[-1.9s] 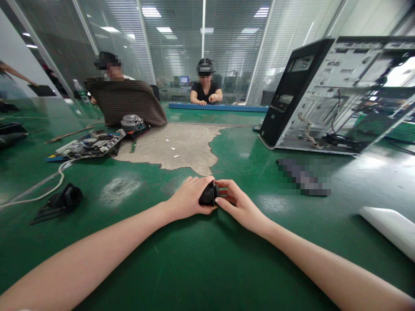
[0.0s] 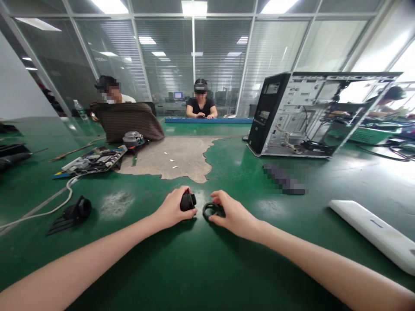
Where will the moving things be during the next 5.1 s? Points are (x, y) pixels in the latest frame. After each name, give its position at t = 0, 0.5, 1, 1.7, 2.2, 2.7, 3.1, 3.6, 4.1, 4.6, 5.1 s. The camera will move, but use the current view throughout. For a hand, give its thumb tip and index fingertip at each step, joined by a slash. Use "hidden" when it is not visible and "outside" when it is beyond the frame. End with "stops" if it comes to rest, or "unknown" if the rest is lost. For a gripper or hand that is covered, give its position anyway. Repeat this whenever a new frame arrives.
black plastic threaded housing: (187, 202) (153, 222) (104, 250) (203, 194) stops
black plastic ring nut: (211, 212) (117, 264) (118, 242) (208, 192) stops
right hand: (212, 218)/(210, 199) outside/(111, 257) (105, 261)/(120, 233) (207, 192)/(208, 188) (209, 192)/(207, 189) (209, 194)/(211, 190) (209, 193)/(209, 189) (209, 191)/(211, 189) (210, 197)/(212, 191) (209, 197)/(210, 189) (209, 194)/(209, 188)

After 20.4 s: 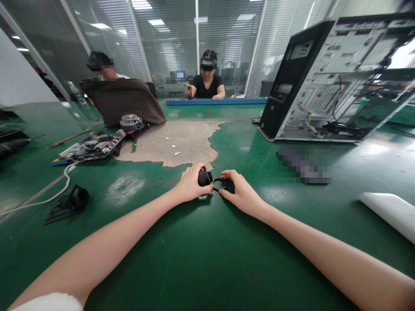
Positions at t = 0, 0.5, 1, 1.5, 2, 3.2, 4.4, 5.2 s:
black plastic threaded housing: (204, 178) (123, 259) (181, 210) (217, 180) (216, 185) stops
black plastic ring nut: (219, 185) (141, 253) (110, 236) (224, 178) (223, 183) (221, 182) stops
left hand: (211, 187)/(207, 171) (141, 259)/(150, 223) unknown
right hand: (221, 190)/(221, 177) (134, 280)/(143, 237) (96, 254)/(112, 225) (225, 182)/(225, 172) (222, 193)/(223, 178) (222, 183)/(222, 177) stops

